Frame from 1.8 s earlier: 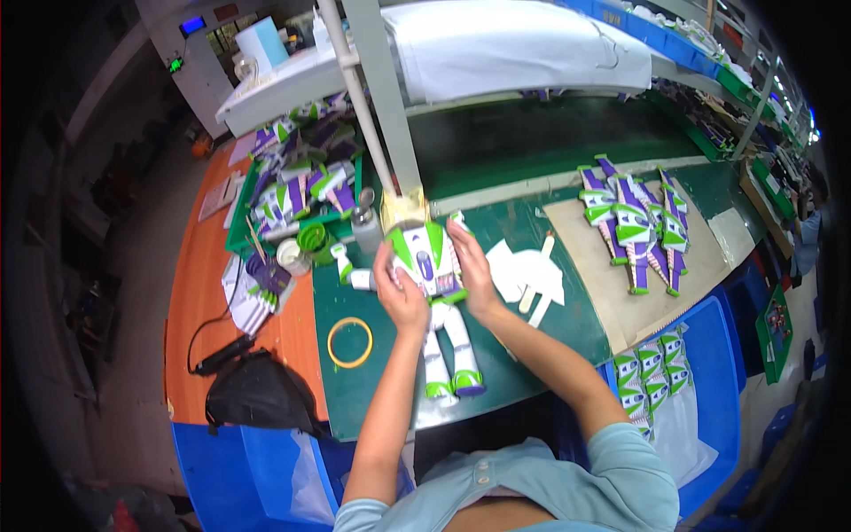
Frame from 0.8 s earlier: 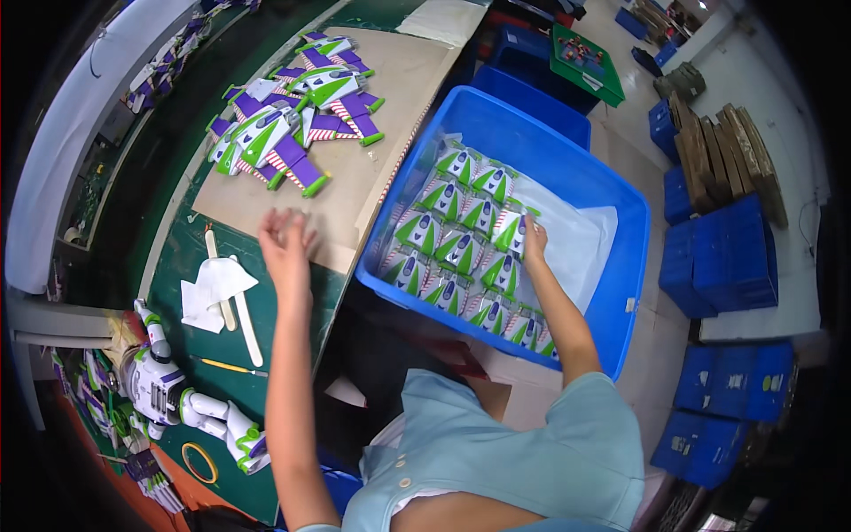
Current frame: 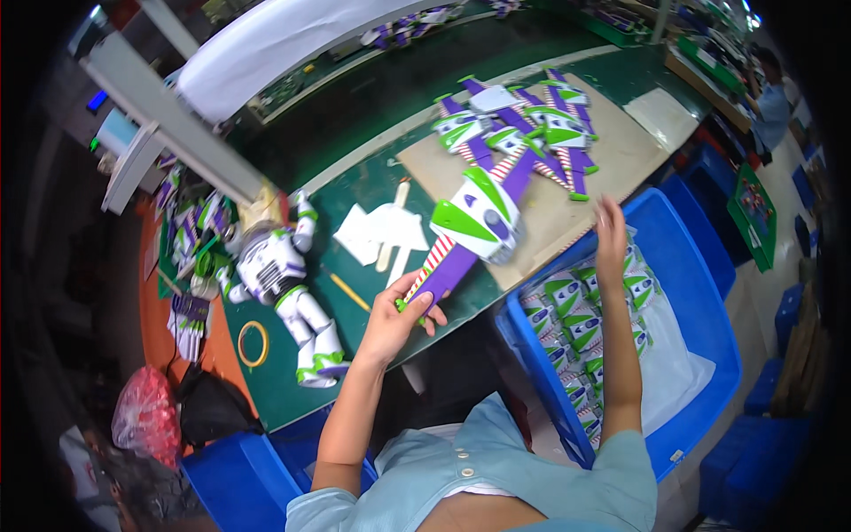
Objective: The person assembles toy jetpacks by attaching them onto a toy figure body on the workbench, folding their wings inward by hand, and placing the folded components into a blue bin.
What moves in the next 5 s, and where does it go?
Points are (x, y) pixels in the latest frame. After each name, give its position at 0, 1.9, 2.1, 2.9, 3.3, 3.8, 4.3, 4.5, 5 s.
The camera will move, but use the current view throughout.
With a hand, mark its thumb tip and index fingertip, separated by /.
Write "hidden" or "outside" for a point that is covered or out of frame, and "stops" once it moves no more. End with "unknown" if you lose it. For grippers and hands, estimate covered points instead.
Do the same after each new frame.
white-green toy jetpack with purple wings: (480, 215) (276, 263) (270, 264) (276, 258) (289, 245) (275, 271) (578, 325) (658, 326) (647, 321)
left hand: (429, 295)/(433, 277) (262, 276)/(268, 270) (265, 273)/(269, 269) (201, 288)/(206, 271) (257, 278)/(243, 263) (283, 306)/(255, 283) (507, 314)/(505, 282) (462, 284)/(458, 261) (427, 201)/(421, 198)
right hand: (603, 218)/(603, 201) (254, 253)/(246, 237) (254, 249)/(252, 234) (250, 247)/(253, 231) (305, 190)/(314, 172) (295, 308)/(286, 254) (588, 319)/(600, 305) (663, 319)/(663, 327) (662, 317)/(669, 331)

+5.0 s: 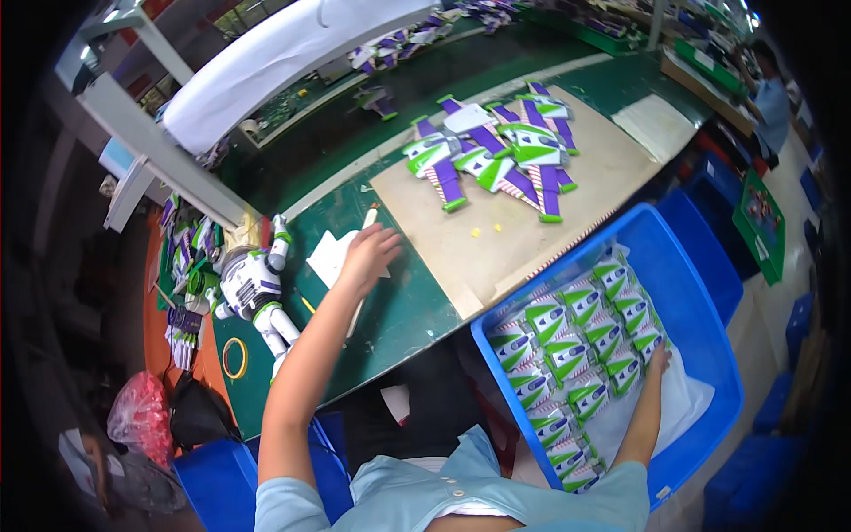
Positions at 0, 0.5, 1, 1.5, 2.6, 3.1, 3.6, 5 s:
white-green toy jetpack with purple wings: (432, 153) (394, 183) (292, 320) (337, 333) (374, 324) (374, 324) (376, 323) (259, 354)
flat white sanding file: (355, 317) (355, 317) (355, 317) (355, 317) (442, 362) (446, 354) (450, 353) (433, 203)
left hand: (389, 229)/(389, 225) (406, 248)/(410, 233) (319, 381)/(328, 372) (372, 382)/(380, 384) (385, 376)/(409, 383) (384, 375)/(408, 385) (386, 376)/(409, 386) (205, 366)/(218, 381)
right hand: (663, 339)/(672, 353) (584, 320)/(589, 303) (372, 316)/(362, 313) (372, 286)/(358, 275) (423, 380)/(388, 370) (425, 373)/(390, 367) (425, 375)/(387, 371) (272, 353)/(249, 317)

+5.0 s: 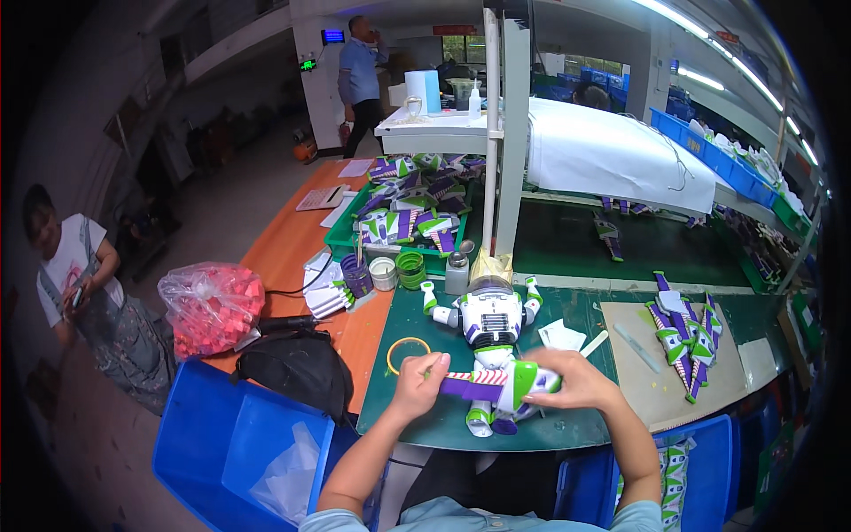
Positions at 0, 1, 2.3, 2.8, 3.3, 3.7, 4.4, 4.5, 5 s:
white-green toy jetpack with purple wings: (525, 387) (487, 315) (495, 310) (506, 306) (518, 331) (590, 408) (658, 468) stops
left hand: (445, 358)/(435, 377) (454, 330)/(464, 326) (396, 290)/(403, 285) (496, 314)/(484, 287) (520, 361)/(486, 324) (581, 430)/(576, 379) (645, 473)/(661, 447) stops
right hand: (537, 393)/(536, 353) (500, 290)/(499, 280) (493, 283)/(501, 279) (560, 272)/(559, 269) (544, 348)/(553, 321) (634, 382)/(633, 378) (639, 501)/(668, 482) (650, 496)/(674, 481) (659, 491)/(670, 491)

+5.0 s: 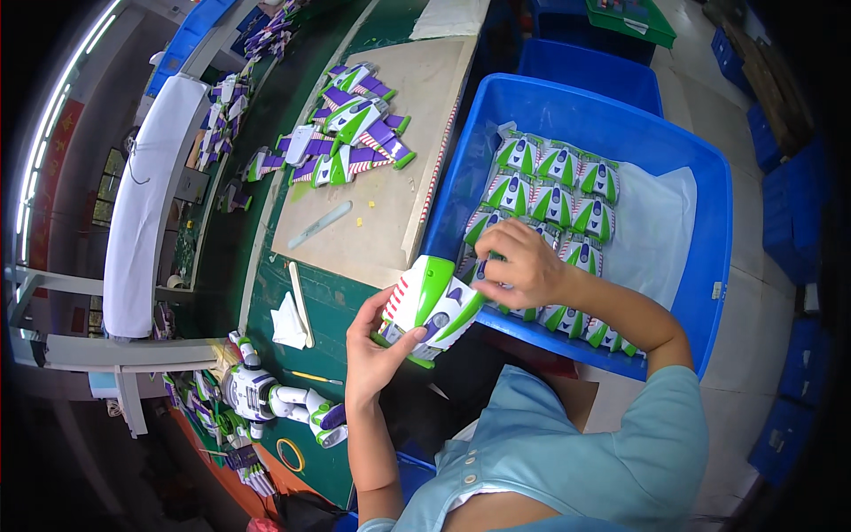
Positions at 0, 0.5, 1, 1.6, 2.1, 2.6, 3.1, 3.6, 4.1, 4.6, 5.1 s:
white-green toy jetpack with purple wings: (432, 310) (482, 332) (616, 276) hidden hidden hidden hidden hidden hidden hidden hidden
white-green toy jetpack with purple wings: (356, 118) (356, 118) (356, 118) (358, 116) (343, 277) (293, 378) (263, 402) (256, 403) (252, 390) stops
left hand: (427, 331)/(403, 291) (478, 328)/(449, 278) (412, 287)/(400, 271) (399, 279)/(400, 268) (364, 327)/(367, 306) (263, 433)/(287, 434) (263, 456)/(267, 420) (265, 429)/(261, 416) (261, 405)/(264, 397) (265, 406)/(265, 397) (235, 425)/(228, 413)
right hand: (483, 290)/(489, 278) (500, 357)/(467, 311) (601, 274)/(639, 259) (392, 147)/(399, 107) (353, 211)/(344, 180) (272, 287)/(280, 286) (247, 404)/(248, 389) (246, 411)/(226, 391) (231, 396)/(219, 392) (227, 394)/(223, 388) (227, 391)/(224, 383)

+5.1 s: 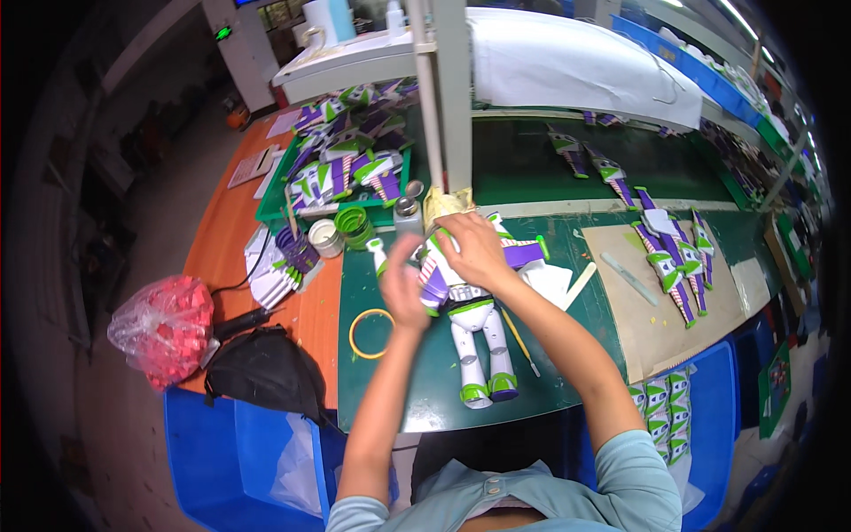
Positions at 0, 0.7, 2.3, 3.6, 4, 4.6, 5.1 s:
white-green toy jetpack with purple wings: (459, 263) (465, 276) (552, 370) (661, 447) (647, 484) hidden hidden
white-green toy jetpack with purple wings: (666, 270) (666, 270) (666, 270) (666, 270) (666, 270) (661, 270) (646, 332)
flat white sanding file: (629, 278) (629, 278) (613, 297) stops
left hand: (404, 263)/(405, 242) (476, 305)/(428, 279) (538, 400)/(546, 350) (617, 413)/(628, 395) (601, 381)/(607, 374) (610, 365)/(613, 358) (603, 386)/(604, 378)
right hand: (444, 236)/(442, 225) (498, 283)/(506, 254) (582, 360)/(588, 351) (645, 450)/(676, 445) (650, 472)/(657, 491) (658, 304)/(673, 281) (691, 298)/(690, 291)

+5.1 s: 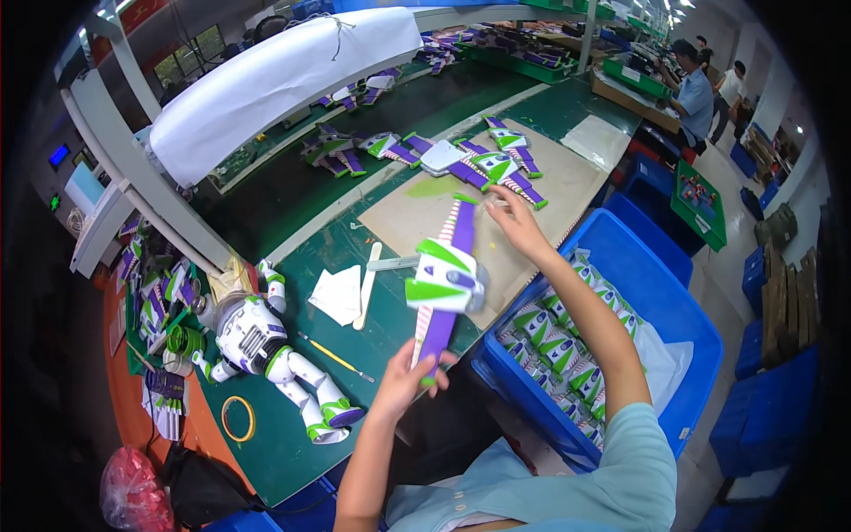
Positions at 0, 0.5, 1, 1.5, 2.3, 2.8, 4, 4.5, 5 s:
white-green toy jetpack with purple wings: (447, 277) (337, 343) (284, 360) (237, 342) (244, 333) (243, 333) (275, 357) (472, 358) (630, 408)
left hand: (436, 355)/(440, 344) (250, 384)/(273, 408) (240, 410)/(262, 366) (239, 377)/(239, 362) (249, 345)/(248, 340) (184, 378)/(187, 367) (297, 382)/(236, 368) (451, 391)/(447, 357) (447, 341)/(450, 332)
right hand: (490, 207)/(489, 200) (402, 266)/(394, 252) (294, 365)/(289, 340) (227, 348)/(214, 314) (230, 311)/(219, 299) (225, 316)/(220, 305) (318, 375)/(303, 326) (461, 387)/(425, 382) (623, 397)/(648, 400)

